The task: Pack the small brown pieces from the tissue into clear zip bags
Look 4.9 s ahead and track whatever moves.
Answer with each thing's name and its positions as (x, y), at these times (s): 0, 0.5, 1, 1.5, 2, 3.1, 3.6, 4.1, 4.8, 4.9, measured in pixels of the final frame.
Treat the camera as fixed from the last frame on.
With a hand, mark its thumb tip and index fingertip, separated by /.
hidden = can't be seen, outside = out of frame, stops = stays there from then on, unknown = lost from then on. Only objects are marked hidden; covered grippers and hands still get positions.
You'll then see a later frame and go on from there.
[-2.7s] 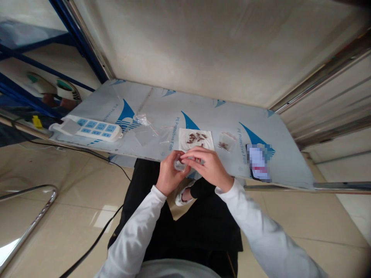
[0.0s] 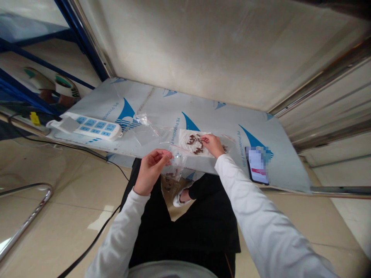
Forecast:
clear zip bag: (176, 164) (177, 163) (180, 164) (189, 171) (195, 173) (195, 175) (194, 183) (195, 180) (227, 143) (227, 143)
left hand: (172, 154)/(170, 156) (172, 154)/(169, 155) (175, 158)/(173, 158) (186, 165)/(184, 165) (190, 167)/(189, 165) (194, 169)/(191, 172) (201, 180)/(198, 179) (203, 175)/(200, 175) (171, 143)/(169, 140) (170, 145)/(168, 141)
right hand: (204, 141)/(200, 139) (202, 142)/(199, 141) (199, 140)/(197, 137) (196, 167)/(191, 160) (208, 173)/(205, 171) (202, 174)/(201, 170) (205, 183)/(203, 182) (207, 180)/(204, 178) (224, 141)/(227, 136) (209, 142)/(207, 140)

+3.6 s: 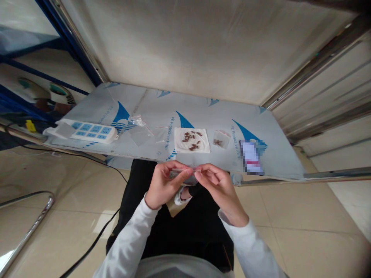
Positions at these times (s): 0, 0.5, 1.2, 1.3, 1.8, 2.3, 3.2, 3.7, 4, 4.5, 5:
clear zip bag: (187, 176) (189, 174) (220, 138) stops
clear zip bag: (162, 134) (162, 134) (162, 134) (164, 136) (170, 166) (176, 174) (181, 183) (173, 181) (170, 175) (172, 160) (176, 160)
pinch of small brown pieces: hidden hidden hidden hidden hidden hidden hidden hidden (194, 143) (197, 140) (178, 156)
left hand: (193, 172)/(191, 172) (195, 168)/(194, 169) (166, 142)/(164, 139) (165, 144)/(164, 140) (168, 162)/(169, 163) (179, 176)/(181, 178) (188, 196)/(186, 171) (180, 181)/(178, 175) (177, 176)/(175, 171) (179, 162)/(176, 157) (183, 162)/(182, 158)
right hand: (196, 175)/(195, 175) (199, 173)/(197, 171) (217, 135)/(220, 130) (201, 137)/(201, 136) (179, 160)/(173, 153) (180, 181)/(177, 186) (183, 182)/(185, 194) (195, 147)/(191, 145) (194, 145)/(192, 143) (196, 143)/(192, 142) (181, 161)/(177, 163)

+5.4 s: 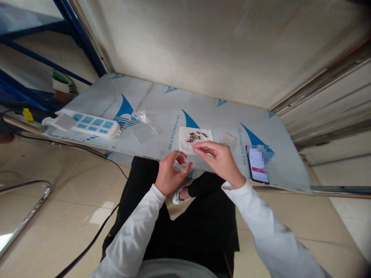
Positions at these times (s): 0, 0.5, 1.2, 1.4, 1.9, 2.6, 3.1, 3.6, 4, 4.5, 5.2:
clear zip bag: (181, 163) (176, 160) (179, 163) (180, 165) (178, 162) (190, 180) (190, 174) (192, 181) (200, 184) (216, 162) (230, 142)
clear zip bag: (143, 132) (143, 132) (143, 132) (143, 132) (143, 132) (143, 132) (143, 132) (143, 132) (143, 132) (142, 134) (172, 171)
left hand: (189, 164)/(186, 160) (186, 161)/(181, 158) (187, 165)/(186, 159) (187, 165)/(185, 159) (187, 162)/(182, 158) (191, 168)/(188, 160) (185, 159)/(183, 161) (193, 171)/(192, 172) (199, 171)/(199, 174) (151, 139)/(148, 134) (177, 176)/(175, 170)
right hand: (198, 151)/(193, 149) (202, 148)/(200, 146) (181, 166)/(176, 164) (188, 159)/(183, 155) (202, 143)/(201, 142) (198, 169)/(198, 170) (198, 164)/(197, 162) (196, 174)/(197, 176) (206, 175)/(202, 173) unknown

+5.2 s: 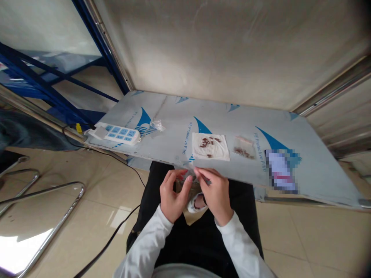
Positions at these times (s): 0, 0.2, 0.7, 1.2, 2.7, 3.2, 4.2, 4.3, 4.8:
clear zip bag: (187, 173) (192, 173) (202, 189) (191, 177) (185, 162) (187, 161) stops
left hand: (191, 178)/(190, 173) (195, 177)/(195, 180) (198, 193)/(195, 196) (199, 178)/(194, 170) (192, 162)/(188, 154) (194, 161)/(191, 153) (200, 162)/(195, 154) stops
right hand: (197, 172)/(192, 171) (197, 185)/(190, 180) (209, 184)/(203, 190) (208, 152)/(205, 150) (206, 141)/(204, 140) (206, 138)/(205, 136) (211, 145)/(211, 145) (210, 144)/(210, 145) (207, 141)/(207, 141)

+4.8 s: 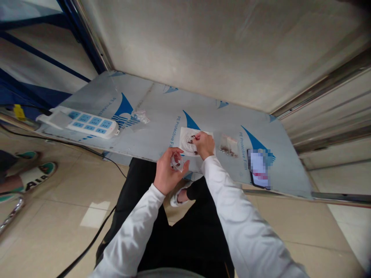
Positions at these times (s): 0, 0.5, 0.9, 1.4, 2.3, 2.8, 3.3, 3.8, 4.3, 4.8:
clear zip bag: (177, 162) (181, 166) (183, 169) (187, 167) (184, 167) (193, 178) (199, 184) (200, 187) (204, 193) (200, 192)
pinch of small brown pieces: (193, 139) (181, 161) (182, 171) (180, 168) (177, 168) hidden hidden hidden hidden hidden
left hand: (187, 162)/(182, 154) (191, 167)/(188, 156) (193, 172)/(188, 149) (180, 157)/(181, 158) (177, 156)/(178, 155) (188, 163)/(189, 159) (193, 170)/(193, 169) (198, 177)/(196, 175) (201, 180)/(200, 180) (203, 181)/(201, 181)
right hand: (195, 139)/(195, 138) (182, 166)/(179, 162) (192, 166)/(186, 163) (204, 138)/(201, 135) (195, 140)/(195, 140) (200, 165)/(196, 161) (206, 173)/(208, 161) (203, 182)/(201, 177) (208, 182)/(205, 181) (207, 184)/(205, 182)

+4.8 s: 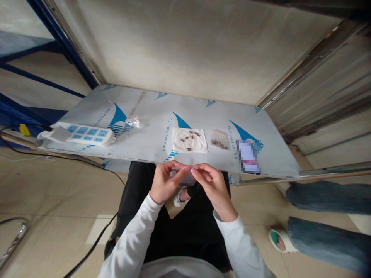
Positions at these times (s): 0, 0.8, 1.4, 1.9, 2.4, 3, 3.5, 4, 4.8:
clear zip bag: (186, 176) (186, 172) (185, 176) (186, 174) (222, 140) stops
clear zip bag: (134, 123) (134, 123) (134, 123) (134, 123) (134, 123) (139, 129) (172, 166) (179, 171) (179, 179)
left hand: (190, 169)/(190, 170) (187, 168)/(185, 169) (189, 170)/(189, 170) (187, 170)/(188, 171) (144, 140)/(143, 139) (144, 138)/(142, 136) (166, 169)/(168, 167) (180, 175)/(179, 175) (182, 184)/(181, 189)
right hand: (193, 171)/(193, 170) (192, 170)/(193, 169) (193, 170)/(192, 171) (191, 172)/(190, 170) (228, 131)/(233, 131) (209, 154)/(210, 149) (179, 163)/(173, 160) (183, 177)/(180, 180) (183, 181)/(178, 179)

